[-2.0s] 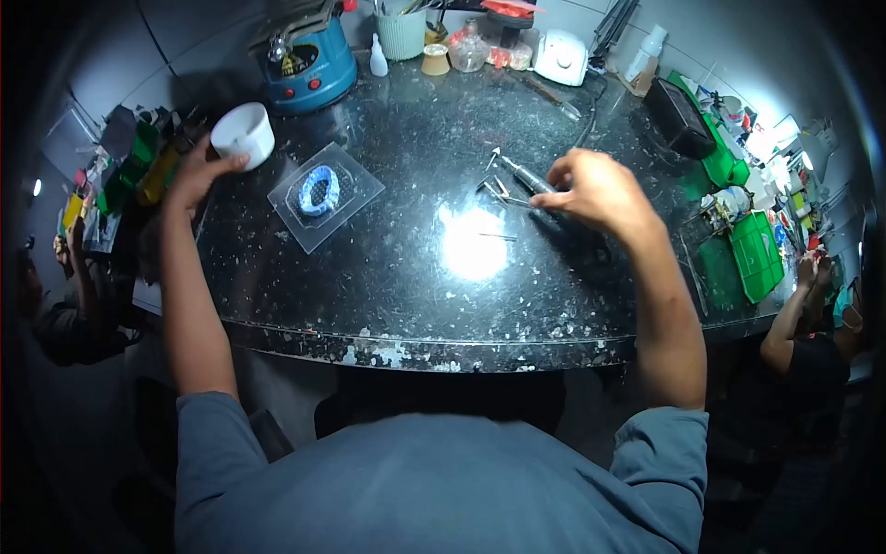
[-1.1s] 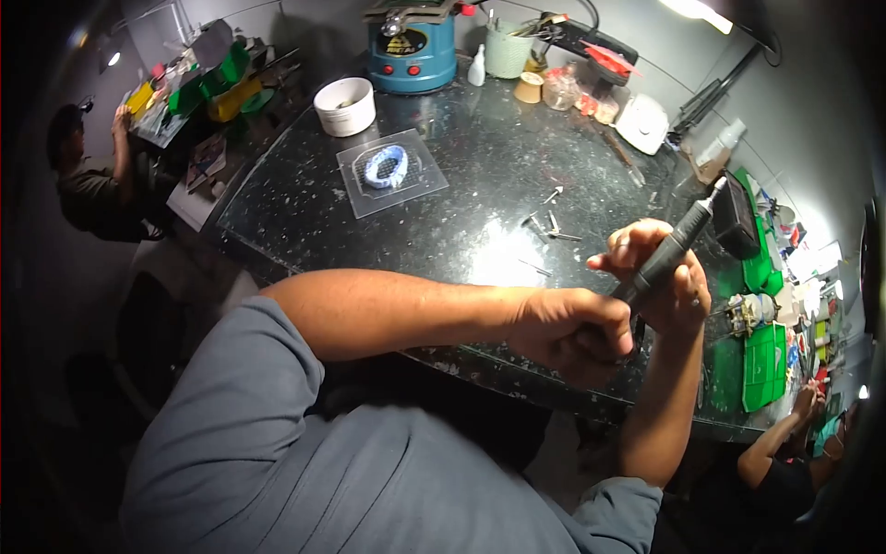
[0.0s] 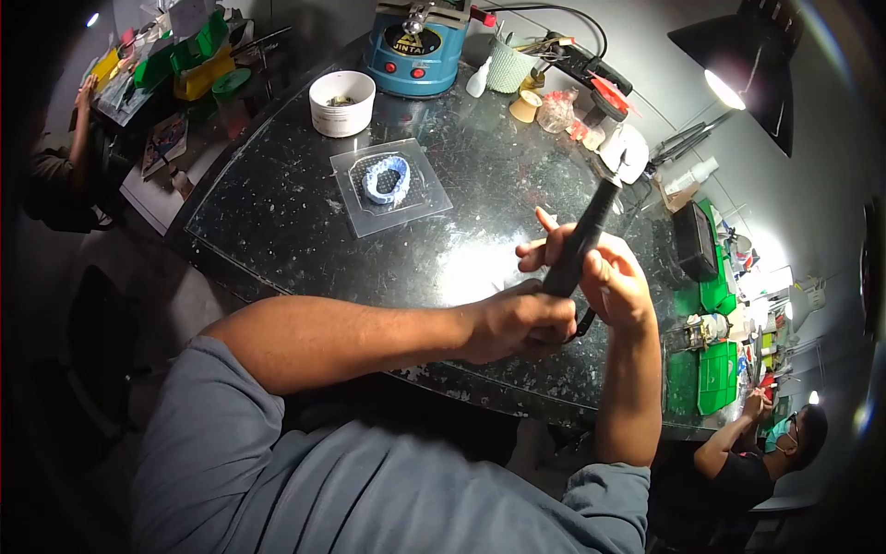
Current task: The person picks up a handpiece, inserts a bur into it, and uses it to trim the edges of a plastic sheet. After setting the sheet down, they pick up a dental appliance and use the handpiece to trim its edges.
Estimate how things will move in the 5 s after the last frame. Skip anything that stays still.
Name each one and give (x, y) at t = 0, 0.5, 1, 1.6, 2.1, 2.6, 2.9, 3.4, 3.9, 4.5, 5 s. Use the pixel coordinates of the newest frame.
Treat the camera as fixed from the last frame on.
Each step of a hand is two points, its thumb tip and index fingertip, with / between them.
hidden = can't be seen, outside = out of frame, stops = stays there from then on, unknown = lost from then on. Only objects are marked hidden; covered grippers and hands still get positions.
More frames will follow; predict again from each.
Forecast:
black rotary handpiece: (579, 247) (574, 254) (599, 324) (596, 377) (571, 299) (584, 288) (584, 289) (625, 330) (597, 392) (606, 335) (589, 330)
thin metal bur: (560, 266) (560, 266) (560, 266) (560, 266) (599, 258) (655, 247) (654, 243) (623, 382) (574, 487) (684, 294) (656, 252)
left hand: (574, 312)/(536, 322) (570, 321)/(534, 332) (565, 371)/(538, 372) (562, 407)/(547, 401) (564, 344)/(546, 352) (562, 332)/(542, 341) (561, 332)/(542, 342) (564, 381)/(542, 376) (589, 345)/(611, 327) (574, 355)/(551, 367) (579, 383)/(549, 381)
right hand: (595, 258)/(544, 249) (665, 92)/(634, 71) (405, 52)/(460, 65) (584, 261)/(580, 248) (569, 274)/(570, 262) (678, 240)/(685, 209) (674, 239)/(676, 207) (701, 286)/(586, 267) (594, 409)/(572, 422) (603, 311)/(594, 334) (595, 279)/(591, 315)

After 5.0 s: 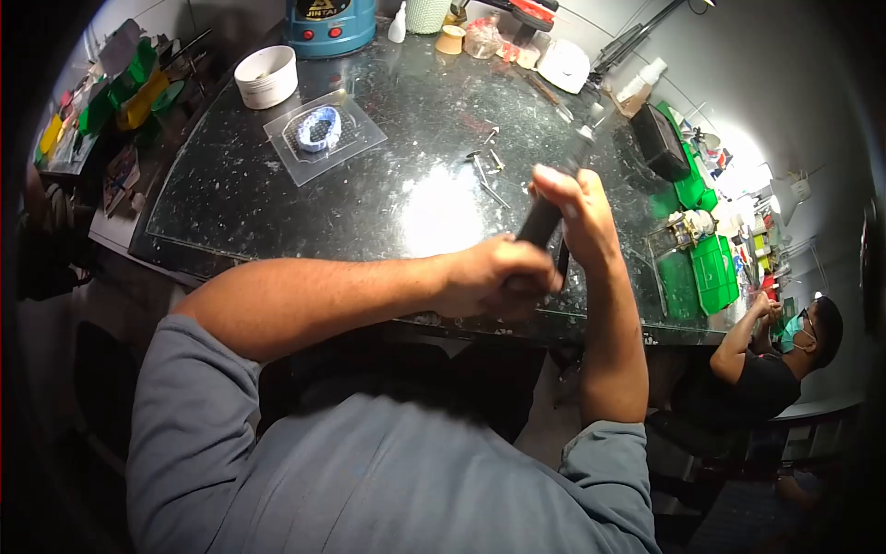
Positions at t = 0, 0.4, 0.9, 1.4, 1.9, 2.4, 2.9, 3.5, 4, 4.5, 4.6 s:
black rotary handpiece: (545, 215) (527, 182) (524, 172) (517, 160) (506, 158) (532, 174) (525, 170) (530, 175) (529, 174) (575, 197) (584, 201)
thin metal bur: (594, 116) (575, 102) (557, 94) (535, 89) (527, 84) (565, 120) hidden hidden hidden hidden hidden
cutting disc bur: (476, 165) (476, 165) (476, 165) (476, 165) (476, 165) (476, 165) (553, 87) (579, 87) (575, 89) (639, 127) (643, 133)
left hand: (551, 276)/(516, 279) (543, 222)/(535, 230) (554, 229)/(524, 230) (546, 203)/(514, 219) (526, 198)/(518, 212) (533, 219)/(519, 237) (534, 213)/(519, 223) (533, 216)/(521, 225) (533, 215)/(519, 227) (560, 263)/(556, 272) (553, 277)/(538, 223)
right hand: (537, 160)/(545, 201) (512, 147)/(518, 180) (522, 134)/(514, 159) (566, 110)/(506, 112) (507, 139)/(490, 148) (495, 124)/(501, 114) (560, 85)/(555, 78) (580, 89)/(582, 77) (575, 93)/(575, 82) (544, 171)/(525, 164) (568, 167)/(561, 187)

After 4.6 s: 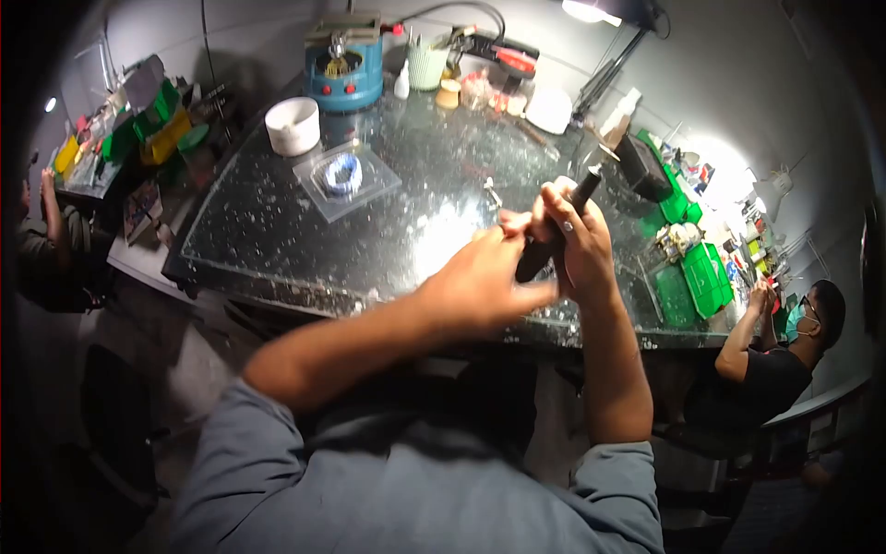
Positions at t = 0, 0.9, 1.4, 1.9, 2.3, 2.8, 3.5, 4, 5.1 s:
black rotary handpiece: (565, 215) (576, 160) (565, 164) (565, 163) (562, 165) (544, 142) (567, 157) (564, 116) (514, 165)
clear plastic sheet with blue dental mold: (345, 177) (345, 177) (345, 177) (345, 177) (345, 177) (346, 175) (498, 145) (451, 140) (448, 153)
cutting disc bur: (605, 154) hidden hidden hidden hidden hidden (578, 124) (551, 106) (495, 148)
left hand: (547, 280)/(531, 239) (444, 498)/(749, 400) (112, 79)/(152, 64) (142, 102)/(149, 103) (136, 103)/(141, 102) (349, 189)/(348, 164) (451, 109)/(479, 127) (426, 121)/(435, 117) (443, 147)/(442, 125)
right hand: (549, 190)/(546, 207) (560, 153)/(566, 158) (548, 159)/(555, 160) (546, 166)/(548, 164) (543, 162)/(546, 166) (528, 137)/(534, 138) (540, 144)/(533, 155) (556, 116)/(559, 107) (483, 189)/(509, 160)

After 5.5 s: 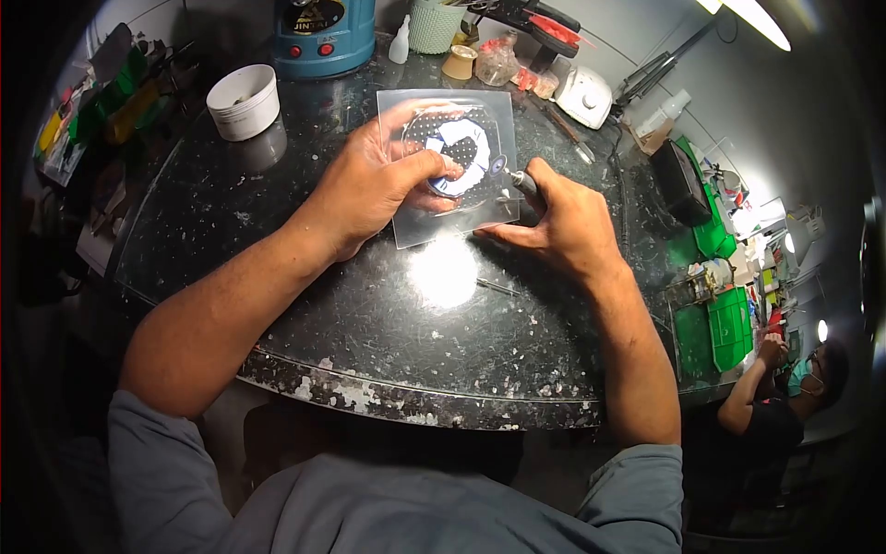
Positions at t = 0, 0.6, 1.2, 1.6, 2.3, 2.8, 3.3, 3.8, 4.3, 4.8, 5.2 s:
left hand: (451, 158)/(454, 113) (453, 151)/(445, 104) (461, 165)/(458, 103) (465, 164)/(457, 93) (465, 163)/(452, 91) stops
right hand: (486, 227)/(531, 189) (493, 204)/(532, 188) (491, 205)/(529, 190) (492, 205)/(528, 190) (493, 204)/(526, 191) stops

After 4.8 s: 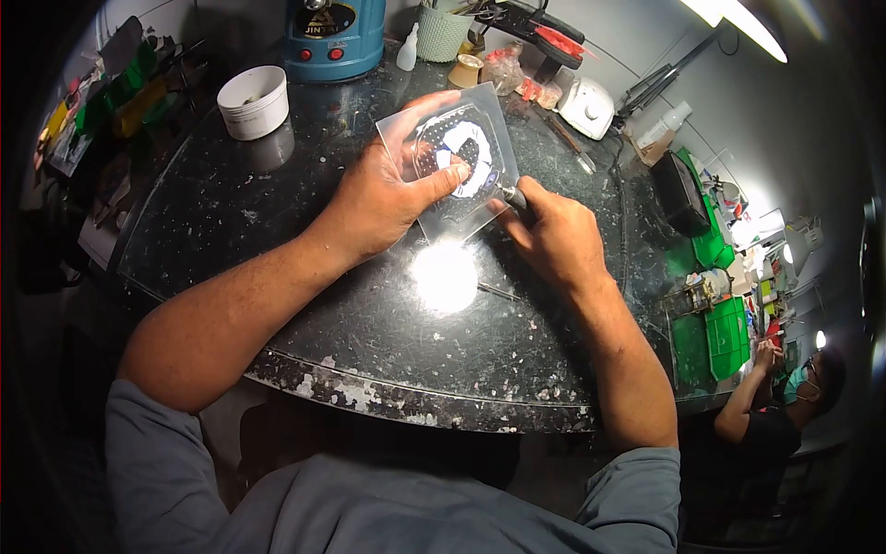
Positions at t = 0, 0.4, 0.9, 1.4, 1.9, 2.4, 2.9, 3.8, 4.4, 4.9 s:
black rotary handpiece: (516, 201) (515, 200) (519, 198) (518, 197) (517, 200) (517, 202) (516, 203) (530, 197) (593, 178) (521, 194)
clear plastic sheet with blue dental mold: (455, 159) (456, 159) (457, 161) (458, 155) (457, 157) (458, 159) (459, 157) (458, 155) (490, 185) (439, 175)
cutting disc bur: (493, 179) (492, 179) (494, 180) (494, 175) (492, 178) (491, 180) (491, 182) (551, 148) (597, 125) (499, 171)
left hand: (472, 172)/(460, 100) (468, 169)/(458, 99) (462, 164)/(460, 108) (450, 142)/(459, 111) (453, 142)/(462, 111) (452, 142)/(464, 112) (453, 141)/(462, 108) (449, 139)/(457, 110) (456, 129)/(501, 127) (437, 127)/(452, 128)
right hand: (494, 205)/(527, 205) (495, 204)/(524, 205) (501, 199)/(528, 201) (489, 210)/(524, 198) (484, 215)/(522, 203) (482, 218)/(521, 207) (483, 216)/(518, 207) (503, 199)/(529, 195) (552, 164)/(556, 167) (481, 248)/(528, 194)

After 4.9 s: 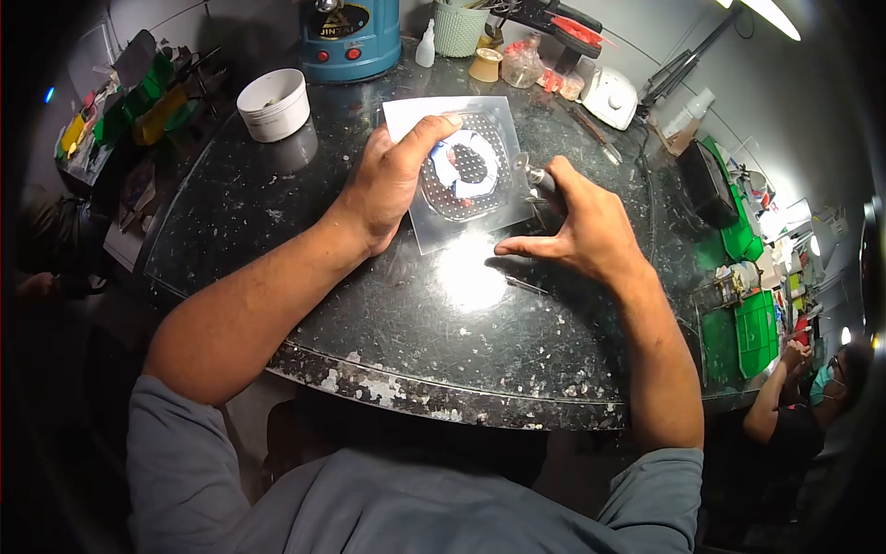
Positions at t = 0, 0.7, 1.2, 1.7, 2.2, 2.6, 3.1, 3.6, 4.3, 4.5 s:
black rotary handpiece: (545, 186) (541, 196) (539, 200) (538, 202) (537, 204) (536, 206) (535, 205) (538, 199) (543, 194) (543, 193)
cutting disc bur: (522, 163) (511, 180) (509, 184) (506, 187) (505, 190) (504, 193) (502, 191) (508, 182) (513, 177) (513, 177)
left hand: (455, 120)/(472, 121) (457, 122)/(484, 107) (457, 118)/(483, 112) (459, 111)/(482, 109) (459, 112)/(483, 111) (457, 111)/(483, 111) (462, 115)/(486, 114) (454, 118)/(480, 111) (469, 132)/(483, 103) (469, 133)/(483, 105)
right hand: (506, 242)/(552, 186) (508, 231)/(547, 192) (507, 233)/(546, 198) (505, 235)/(546, 201) (504, 238)/(544, 203) (503, 241)/(545, 206) (504, 236)/(544, 206) (509, 223)/(547, 199) (511, 212)/(545, 193) (512, 212)/(546, 193)

